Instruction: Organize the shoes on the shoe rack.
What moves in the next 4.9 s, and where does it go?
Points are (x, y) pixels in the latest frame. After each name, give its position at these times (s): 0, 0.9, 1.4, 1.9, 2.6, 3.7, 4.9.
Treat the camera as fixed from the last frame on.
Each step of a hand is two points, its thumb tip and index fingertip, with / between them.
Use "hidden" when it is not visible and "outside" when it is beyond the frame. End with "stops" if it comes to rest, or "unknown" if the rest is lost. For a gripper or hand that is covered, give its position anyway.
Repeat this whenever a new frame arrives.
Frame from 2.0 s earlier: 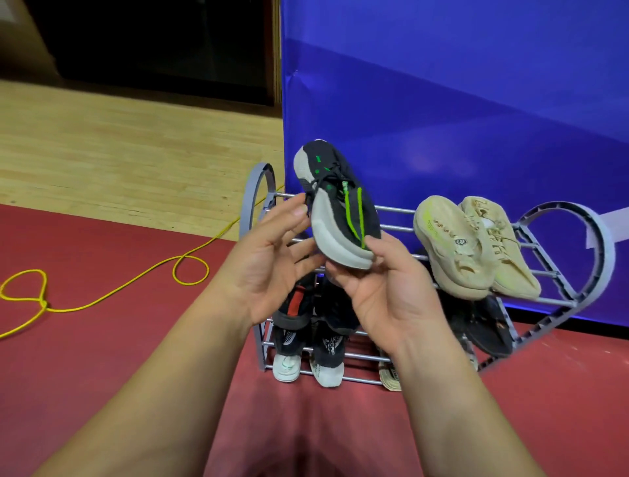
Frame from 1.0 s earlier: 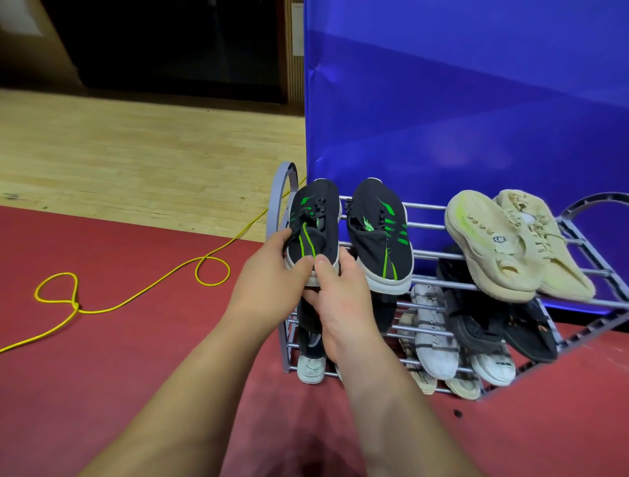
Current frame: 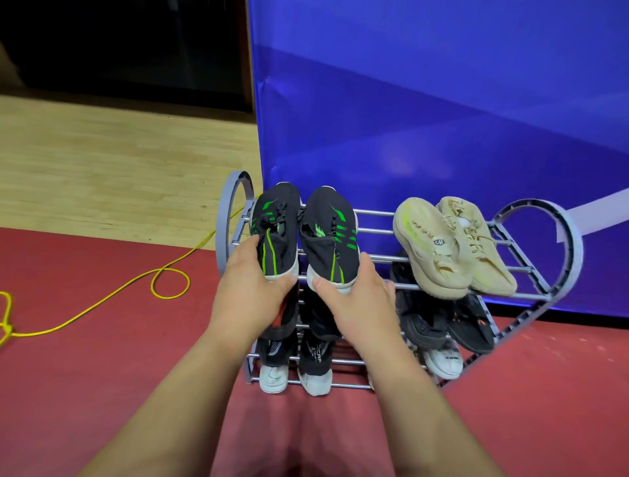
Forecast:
black sneaker with green stripes: (276, 230) (280, 229) (282, 215) (276, 235) stops
beige knit sneaker: (431, 247) (431, 247) (434, 232) (473, 253) (466, 243) (497, 247) (531, 235)
beige knit sneaker: (479, 245) (479, 245) (479, 245) (493, 245) (504, 248) (513, 252) (550, 287)
left hand: (296, 269)/(267, 233) (295, 269)/(266, 230) (314, 258)/(284, 217) (458, 283)/(433, 237) (485, 289)/(451, 242) (493, 288)/(464, 254) (438, 222)/(458, 253)
right hand: (312, 273)/(343, 263) (305, 273)/(345, 257) (416, 259)/(419, 249) (532, 275)/(527, 265) (536, 309)/(519, 318) (518, 285)/(497, 300) outside

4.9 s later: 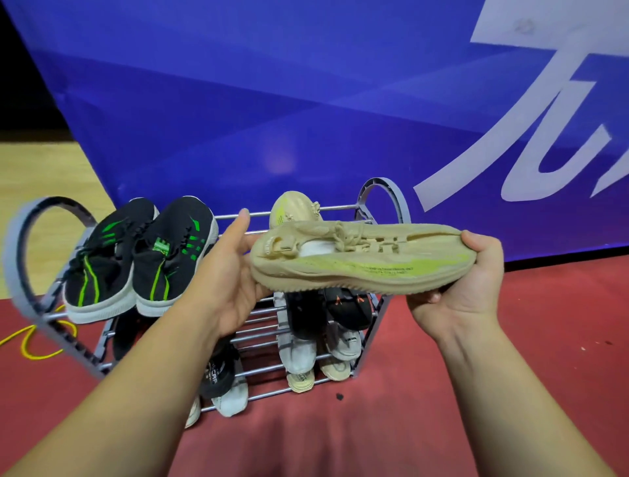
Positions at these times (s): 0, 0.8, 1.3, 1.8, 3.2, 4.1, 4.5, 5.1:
beige knit sneaker: (294, 210) (294, 210) (300, 230) (300, 235) stops
beige knit sneaker: (362, 258) (329, 207) (352, 222) (354, 234) (346, 233) stops
left hand: (250, 216)/(288, 242) (339, 241)/(347, 243) (320, 265)/(297, 238) (316, 278)/(300, 251) (290, 333)/(290, 318) (302, 338)/(313, 327) (297, 326)/(291, 316) (313, 333)/(294, 314)
right hand: (456, 234)/(442, 248) (348, 236)/(348, 234) (367, 247)/(373, 238) (362, 252)/(376, 241) (323, 320)/(328, 328) (309, 319)/(314, 312) (317, 310)/(313, 321) (350, 315)/(347, 323)

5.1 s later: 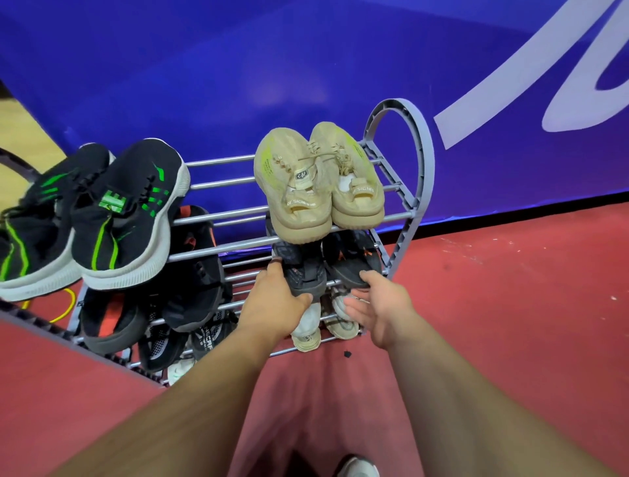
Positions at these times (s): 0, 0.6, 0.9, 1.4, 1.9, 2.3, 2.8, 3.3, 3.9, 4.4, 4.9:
black sneaker with orange marks: (352, 257) (410, 276) (407, 303) (367, 370) (344, 282) (358, 259) (353, 254) (343, 248) (343, 256) stops
black sneaker with grey sole: (300, 266) (303, 282) (292, 282) (292, 282) (292, 282) (301, 267) (289, 257) stops
black sneaker with red heel tab: (193, 275) (193, 275) (193, 275) (193, 275) (193, 275) (193, 275) (193, 275) (193, 275) (193, 275) (192, 292) (217, 269)
black sneaker with red heel tab: (115, 319) (115, 319) (115, 319) (115, 319) (115, 319) (115, 319) (115, 319) (115, 319) (102, 315) (119, 309) (121, 309)
left hand: (313, 297)/(291, 276) (308, 288)/(314, 295) (304, 267)/(308, 278) (328, 393)/(337, 379) (351, 296)/(355, 300) (306, 281)/(308, 282) (234, 297)/(240, 297) (190, 330)/(182, 355) (111, 328)/(121, 354) (132, 322)/(147, 331) (131, 321)/(141, 333)
right hand: (357, 275)/(354, 283) (469, 290)/(440, 269) (508, 304)/(456, 285) (444, 283)/(414, 300) (346, 299)/(339, 326) (361, 266)/(373, 255) (355, 259)/(374, 253) (309, 273)/(317, 284) (193, 309)/(207, 338) (182, 318)/(182, 334) (229, 302)/(222, 307)

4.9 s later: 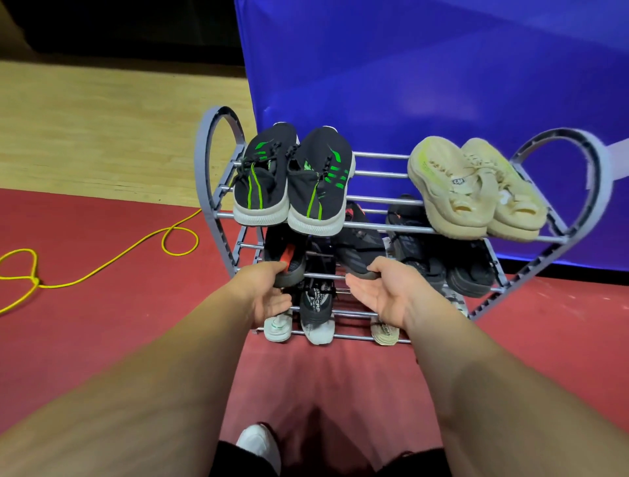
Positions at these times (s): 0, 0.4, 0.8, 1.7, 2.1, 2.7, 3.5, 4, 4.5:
black sneaker with red heel tab: (356, 244) (382, 274) (385, 329) (219, 296) (252, 277) (272, 262) (274, 249) stops
black sneaker with red heel tab: (286, 254) (284, 257) (288, 261) (284, 261) (315, 257) (330, 262) (318, 254) (319, 255) (318, 244)
left hand: (289, 265)/(287, 278) (279, 263)/(280, 282) (302, 306)/(294, 323) (174, 364)/(202, 344) (241, 319)/(251, 310) (268, 281)/(263, 275) (267, 256)/(257, 259) (273, 265)/(261, 272) (343, 323)/(335, 326)
right hand: (366, 273)/(361, 275) (439, 304)/(421, 306) (483, 326)/(441, 335) (283, 257)/(277, 290) (320, 264)/(313, 279) (333, 274)/(323, 297) (320, 265)/(310, 281) (316, 258)/(306, 279) (395, 324)/(390, 328)

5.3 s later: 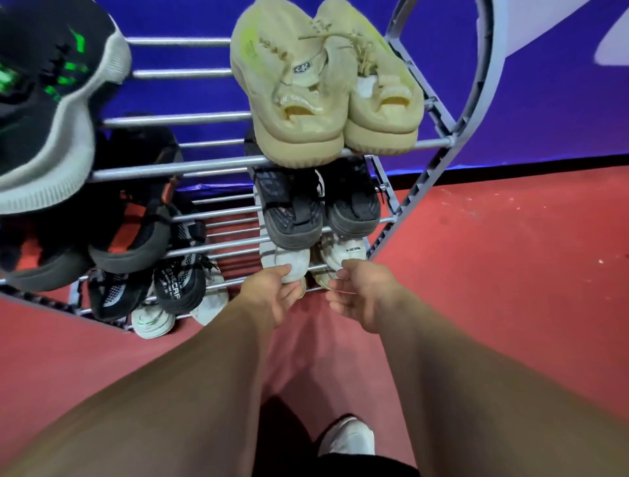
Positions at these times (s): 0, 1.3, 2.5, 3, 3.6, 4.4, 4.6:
white sneaker: (285, 258) (305, 387) (285, 266) (291, 267) (301, 257) (289, 238) (289, 238)
left hand: (294, 271)/(294, 272) (219, 331)/(231, 312) (289, 267)/(301, 283) (290, 276)/(273, 270) (300, 265)/(290, 258) (154, 317)/(159, 321) (85, 333)/(93, 338)
right hand: (344, 267)/(336, 273) (440, 275)/(425, 297) (290, 264)/(283, 278) (349, 252)/(350, 261) (345, 265)/(349, 263) (248, 304)/(255, 314) (185, 295)/(198, 314)

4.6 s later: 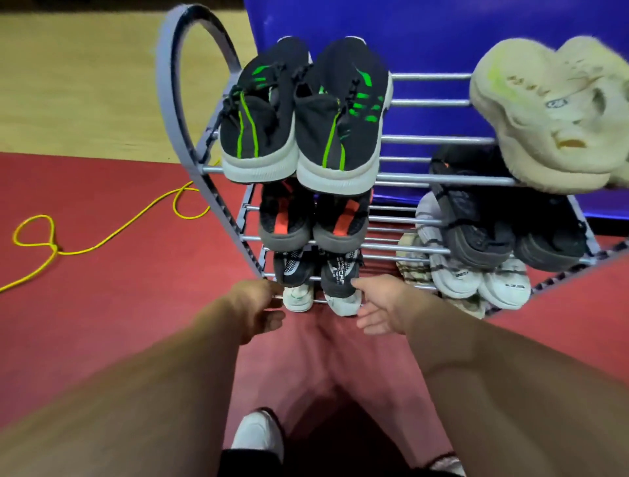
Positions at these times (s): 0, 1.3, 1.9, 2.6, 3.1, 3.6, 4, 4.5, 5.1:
black and white mesh sneaker: (293, 268) (255, 305) (325, 360) (353, 426) (287, 356) (290, 285) (290, 280) (292, 270) (296, 268)
left hand: (284, 291)/(287, 297) (222, 326)/(231, 333) (237, 290)/(256, 288) (267, 384)/(282, 388) (263, 343)/(263, 370) (289, 305)/(296, 318) (281, 292)/(277, 288) (286, 275)/(280, 272) (289, 273)/(283, 267)
right hand: (351, 283)/(356, 303) (342, 313)/(353, 324) (383, 337)/(385, 374) (448, 422)/outside (303, 348)/(295, 358) (297, 298)/(290, 295) (347, 263)/(350, 283) (341, 270)/(352, 265) (342, 276)/(353, 266)

